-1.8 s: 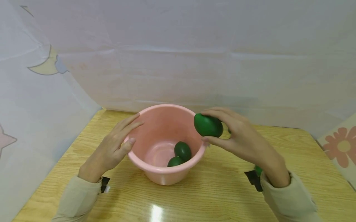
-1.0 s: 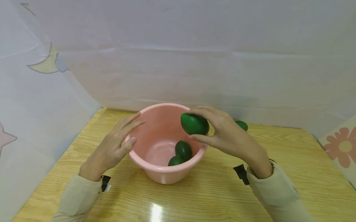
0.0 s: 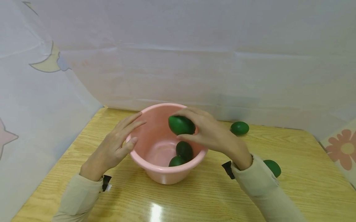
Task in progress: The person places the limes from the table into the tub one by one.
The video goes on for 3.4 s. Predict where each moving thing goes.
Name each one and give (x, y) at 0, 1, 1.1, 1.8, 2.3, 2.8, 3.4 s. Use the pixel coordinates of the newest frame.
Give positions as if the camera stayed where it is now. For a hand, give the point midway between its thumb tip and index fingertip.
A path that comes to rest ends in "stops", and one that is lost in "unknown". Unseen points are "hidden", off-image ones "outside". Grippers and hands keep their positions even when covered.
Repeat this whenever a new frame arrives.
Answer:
green lime: (182, 125) (172, 130) (171, 130) (169, 130) (162, 148) stops
right hand: (179, 128) (170, 132) (169, 133) (168, 130) (168, 127) (171, 127) (180, 128)

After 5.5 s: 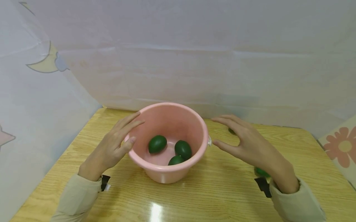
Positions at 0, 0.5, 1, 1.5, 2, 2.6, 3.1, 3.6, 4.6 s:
right hand: (217, 132) (224, 135) (231, 139) (237, 144) (244, 149) (251, 154) (256, 156) (260, 160) (263, 167)

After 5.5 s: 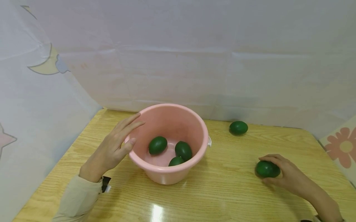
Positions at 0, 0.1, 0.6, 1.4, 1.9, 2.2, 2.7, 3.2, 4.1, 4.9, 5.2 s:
green lime: (268, 170) (268, 169) (266, 169) (263, 166) (260, 162) (258, 159) (258, 158) (259, 155) (253, 149) (246, 143) (243, 141)
right hand: (266, 172) (266, 172) (264, 171) (260, 167) (258, 162) (256, 160) (256, 159) (257, 157) (250, 152) (243, 146) (241, 144)

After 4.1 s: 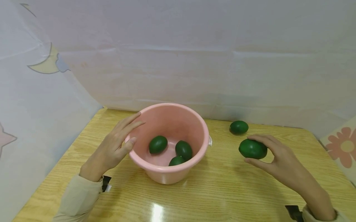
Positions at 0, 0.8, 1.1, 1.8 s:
green lime: (253, 149) (247, 143) (244, 141) (237, 134)
right hand: (251, 152) (243, 146) (241, 144) (235, 139)

